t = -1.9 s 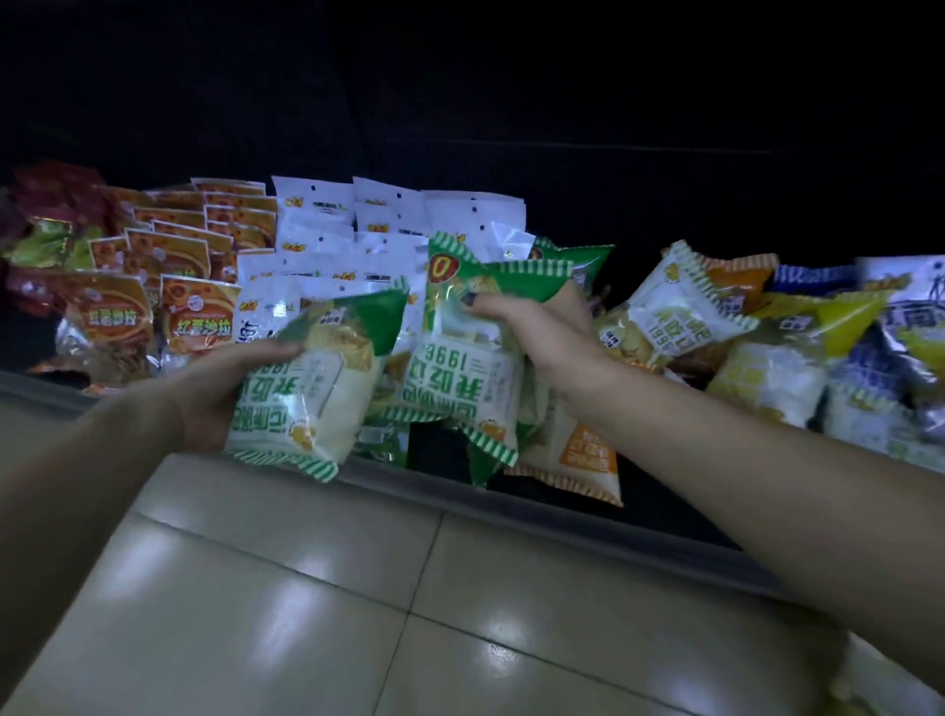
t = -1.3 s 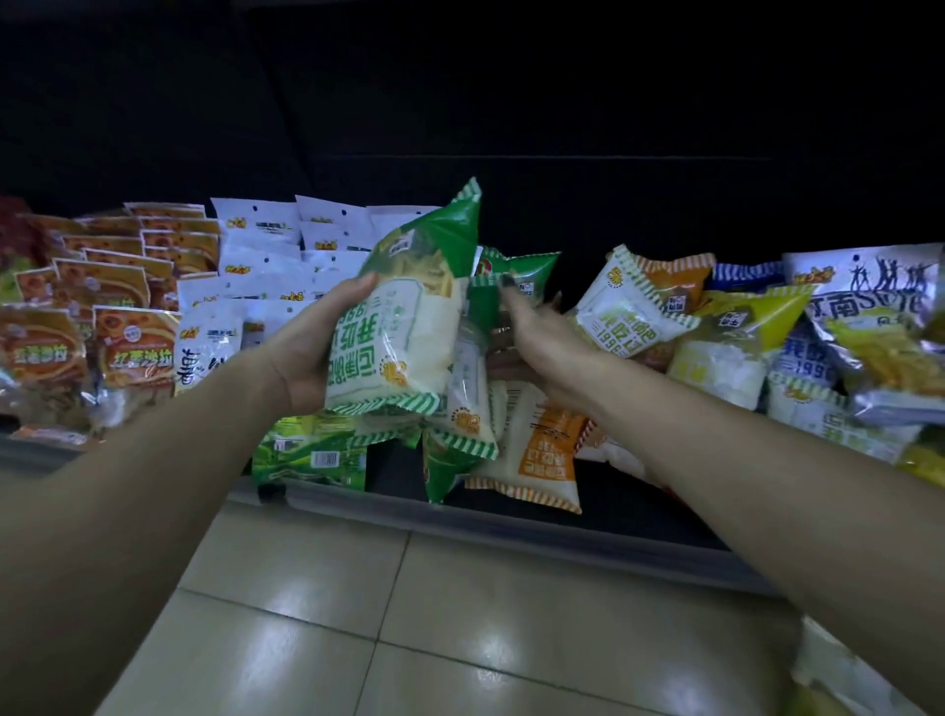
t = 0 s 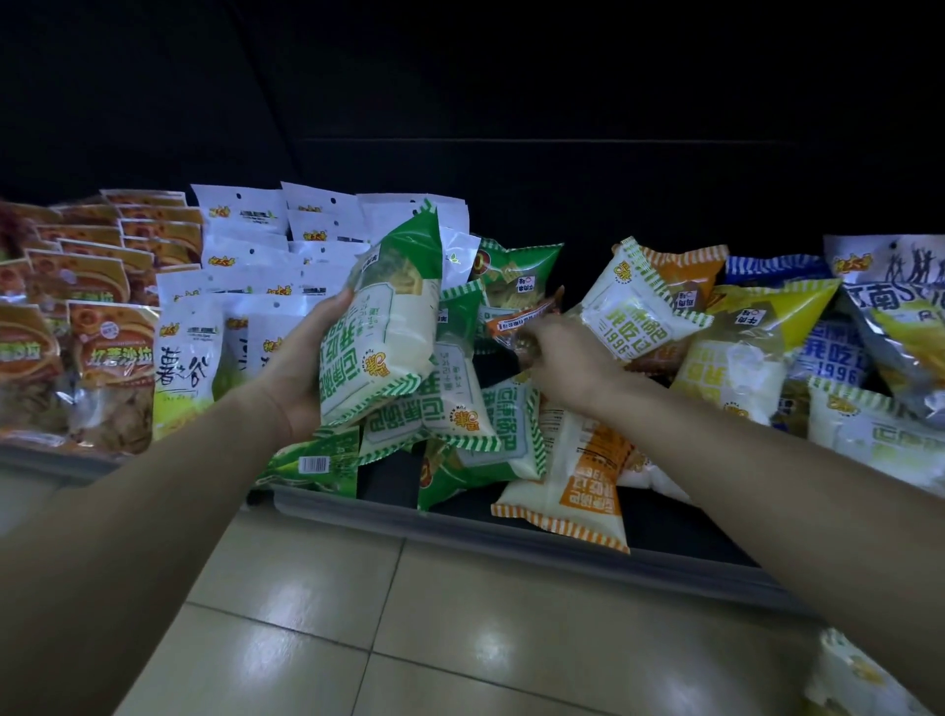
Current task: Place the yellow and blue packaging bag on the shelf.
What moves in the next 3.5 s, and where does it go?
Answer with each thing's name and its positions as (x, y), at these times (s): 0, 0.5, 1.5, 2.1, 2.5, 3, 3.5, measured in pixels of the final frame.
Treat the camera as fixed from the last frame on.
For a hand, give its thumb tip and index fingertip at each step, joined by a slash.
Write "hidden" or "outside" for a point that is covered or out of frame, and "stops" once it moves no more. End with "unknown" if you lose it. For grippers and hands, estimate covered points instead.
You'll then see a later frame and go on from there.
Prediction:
green and white snack bag: (381, 325) (375, 335) (413, 296) (369, 302) (277, 301) (65, 341) outside
green and white snack bag: (443, 376) (434, 379) (478, 349) (404, 389) (323, 385) (129, 431) hidden
orange and clear snack pouch: (520, 322) (546, 296) (535, 324) (491, 233) (404, 186) (0, 281) outside
left hand: (355, 295)/(402, 312) (348, 308)/(388, 321) (385, 268)/(420, 285) (358, 270)/(371, 301) (241, 265)/(282, 305) outside/(44, 358) outside
right hand: (547, 365)/(526, 347) (526, 340)/(519, 327) (533, 328)/(533, 275) (522, 209)/(512, 200) (457, 245)/(455, 201) (201, 343)/(209, 278) (33, 331)/(50, 335)

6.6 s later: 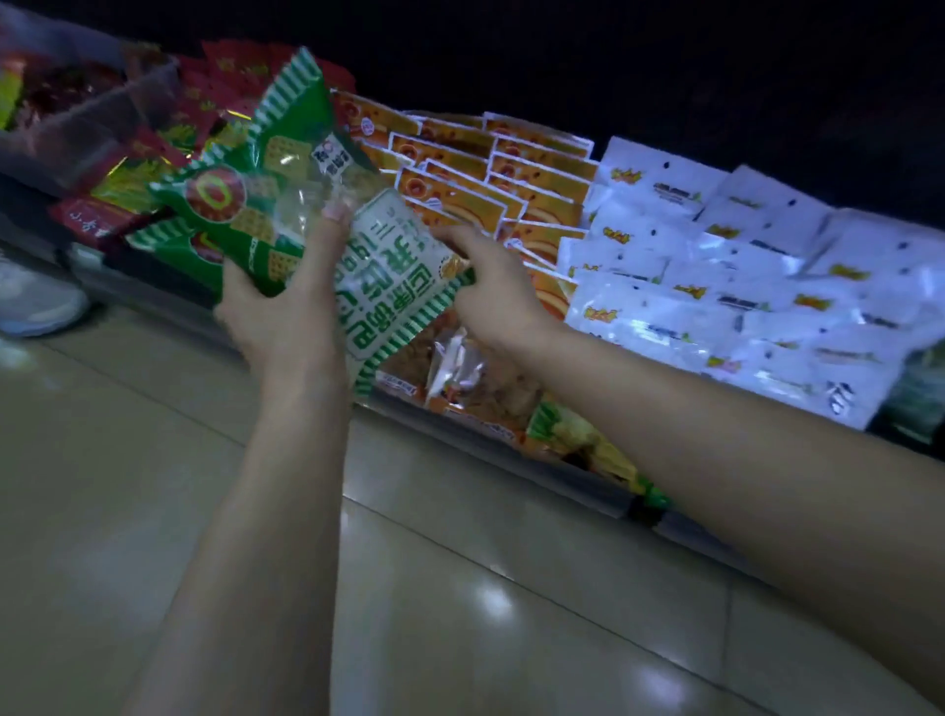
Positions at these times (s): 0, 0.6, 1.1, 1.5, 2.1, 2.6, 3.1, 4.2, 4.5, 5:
green and white snack bag: (317, 221) outside outside outside outside outside outside outside outside outside
green and white snack bag: (207, 254) outside outside outside outside outside outside outside outside outside
green and white snack bag: (902, 541) (902, 541) (902, 541) (902, 541) (902, 541) (902, 541) (902, 541) (902, 541) (902, 541) (878, 558)
orange and clear snack pouch: (495, 362) (670, 371) stops
left hand: (346, 192)/(282, 226) outside/(909, 270) outside outside outside outside outside outside outside outside
right hand: (467, 294)/(429, 230) outside outside outside outside outside outside outside outside outside

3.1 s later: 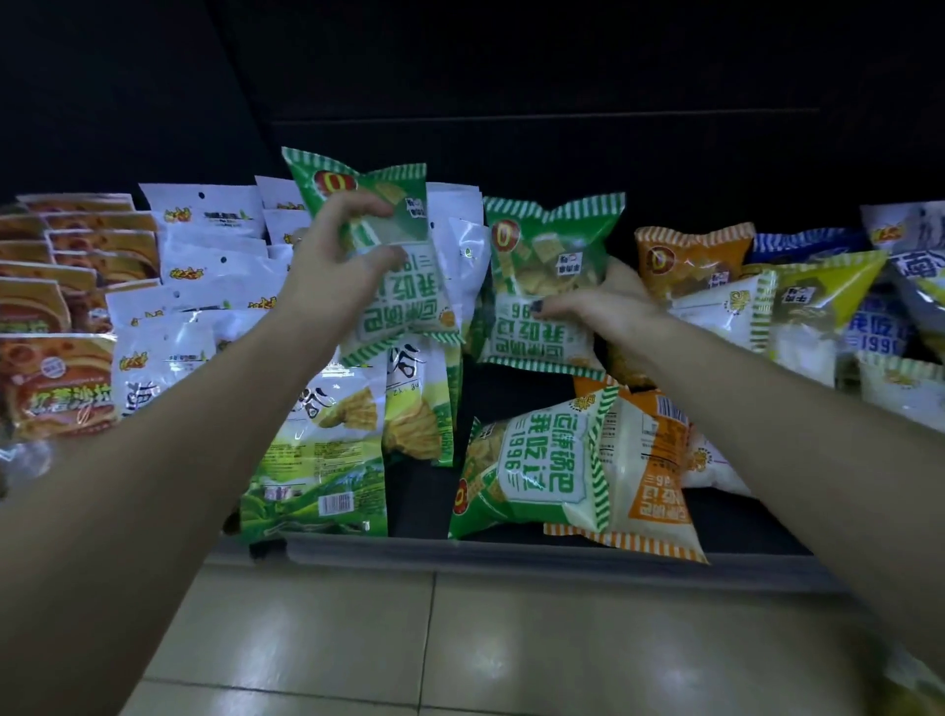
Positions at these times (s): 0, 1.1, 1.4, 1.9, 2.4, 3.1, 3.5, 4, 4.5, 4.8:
green and white snack bag: (546, 281) (533, 250) (540, 296) stops
green and white snack bag: (381, 258) (512, 326) (526, 344) (526, 372) (522, 372) (525, 395) stops
green and white snack bag: (534, 469) (534, 469) (534, 469) (507, 502) (514, 502) (499, 438) (507, 430) (489, 466) (478, 482) (480, 480)
left hand: (399, 250)/(389, 219) (514, 351)/(485, 293) (522, 388)/(498, 331) (518, 417)/(489, 368) (513, 410)/(481, 379) (493, 348)/(490, 407) (539, 436)/(519, 357) (520, 470)/(514, 370) (584, 435)/(550, 361) (658, 350)/(659, 278)
right hand: (524, 309)/(563, 274) (550, 355)/(559, 305) (537, 378)/(564, 326) (523, 482)/(570, 437) (563, 488)/(565, 465) (608, 466)/(624, 426) (532, 501)/(560, 476) (591, 429)/(589, 427) (683, 352)/(768, 291) (684, 332)/(747, 283)

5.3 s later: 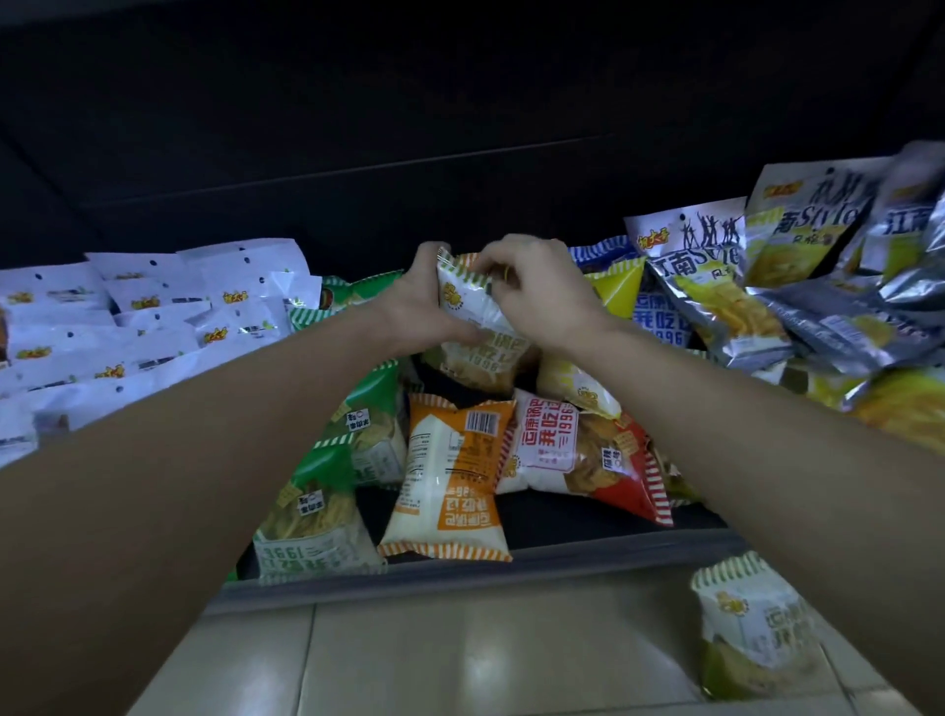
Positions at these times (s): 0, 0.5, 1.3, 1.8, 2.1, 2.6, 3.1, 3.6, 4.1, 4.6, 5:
white and olive snack bag: (480, 325) (437, 295) (432, 324) (435, 325) (441, 323) (444, 332) (474, 287) (514, 328) (503, 333) (505, 305) (506, 280)
yellow snack bag: (598, 340) (598, 340) (571, 331) (570, 329) (596, 306) (541, 312) (593, 256) (640, 256) (596, 289) (516, 351) (525, 372)
left hand: (485, 337)/(452, 250) (451, 281)/(410, 236) (431, 314)/(406, 265) (443, 330)/(421, 279) (446, 321)/(433, 277) (450, 319)/(430, 281) (470, 261)/(443, 235) (514, 295)/(497, 273) (511, 288)/(482, 262) (468, 427)/(480, 377) (454, 461)/(473, 407)
right hand: (504, 277)/(475, 271) (511, 236)/(507, 209) (558, 327)/(627, 261) (561, 343)/(611, 241) (585, 308)/(669, 233) (542, 328)/(577, 268) (612, 278)/(631, 215) (654, 280)/(678, 210) (597, 308)/(634, 249) (515, 366)/(540, 308) (521, 382)/(546, 331)

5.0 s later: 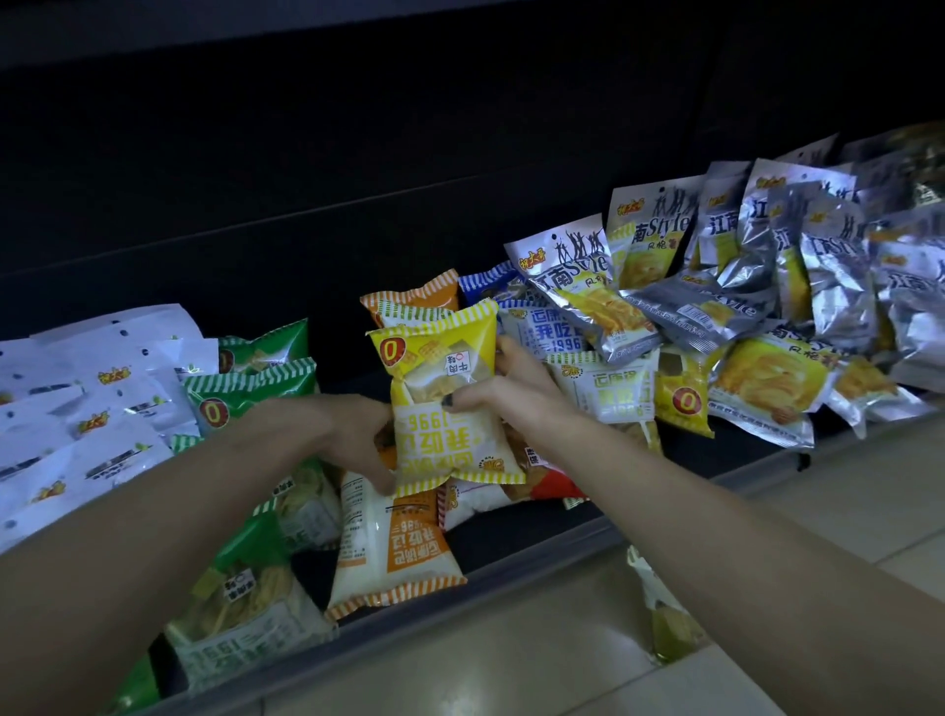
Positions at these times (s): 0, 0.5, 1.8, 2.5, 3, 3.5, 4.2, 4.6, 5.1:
white and olive snack bag: (413, 314) (413, 314) (413, 314) (413, 314) (421, 382) (379, 316) (323, 335) (335, 331) (320, 330)
yellow snack bag: (446, 399) (468, 348) (501, 330) (407, 289) (317, 289) (227, 284) (134, 374) stops
orange and white snack bag: (391, 531) (393, 524) (400, 467) (393, 518) stops
left hand: (393, 501)/(403, 442) (400, 534)/(392, 464) (395, 456)/(404, 404) (378, 260)/(359, 242) (287, 263)/(274, 255) (170, 228)/(200, 246) (290, 318)/(273, 280) (330, 403)/(312, 345) (304, 402)/(294, 355)
right hand: (445, 409)/(460, 356) (469, 365)/(488, 306) (507, 332)/(513, 298) (414, 316)/(429, 254) (420, 395)/(418, 312) (387, 343)/(402, 272) (332, 349)/(324, 280) (340, 348)/(329, 282) (343, 349)/(333, 287)

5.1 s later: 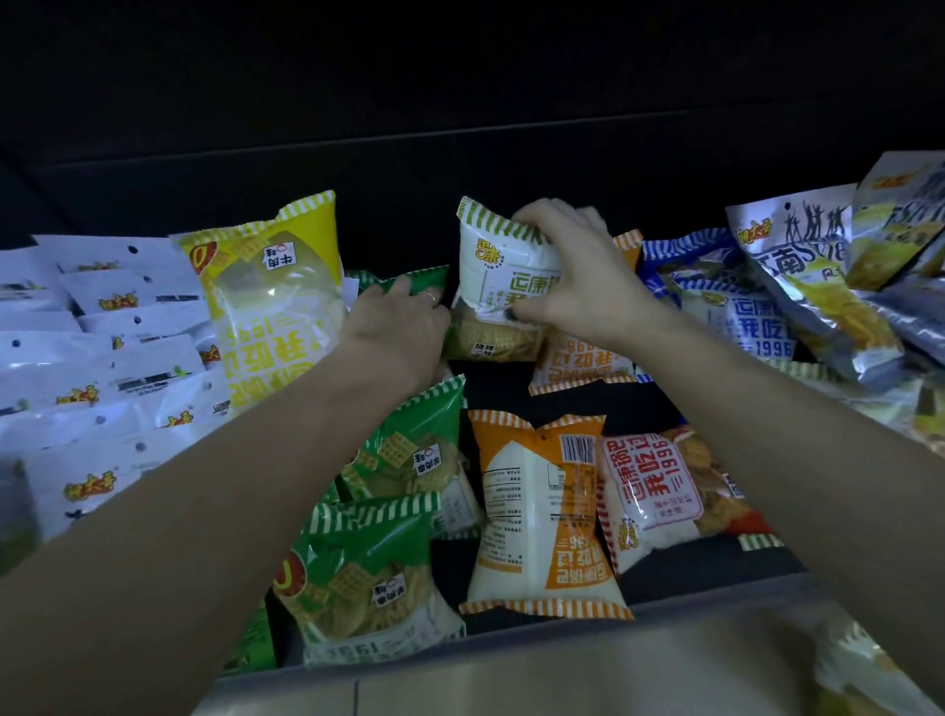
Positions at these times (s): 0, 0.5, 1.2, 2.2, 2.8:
white and olive snack bag: (502, 283) (501, 313) (529, 311) (548, 329) (548, 329)
white and olive snack bag: (842, 391) (842, 391) (842, 391) (906, 477) (740, 318)
left hand: (447, 363)/(437, 305) (444, 359)/(434, 302) (534, 320)/(522, 264) (873, 431)/(764, 382) (730, 252)/(671, 226)
right hand: (513, 310)/(512, 231) (510, 323)/(480, 262) (627, 278)/(619, 226) (853, 463)/(854, 438) (733, 336)/(727, 275)

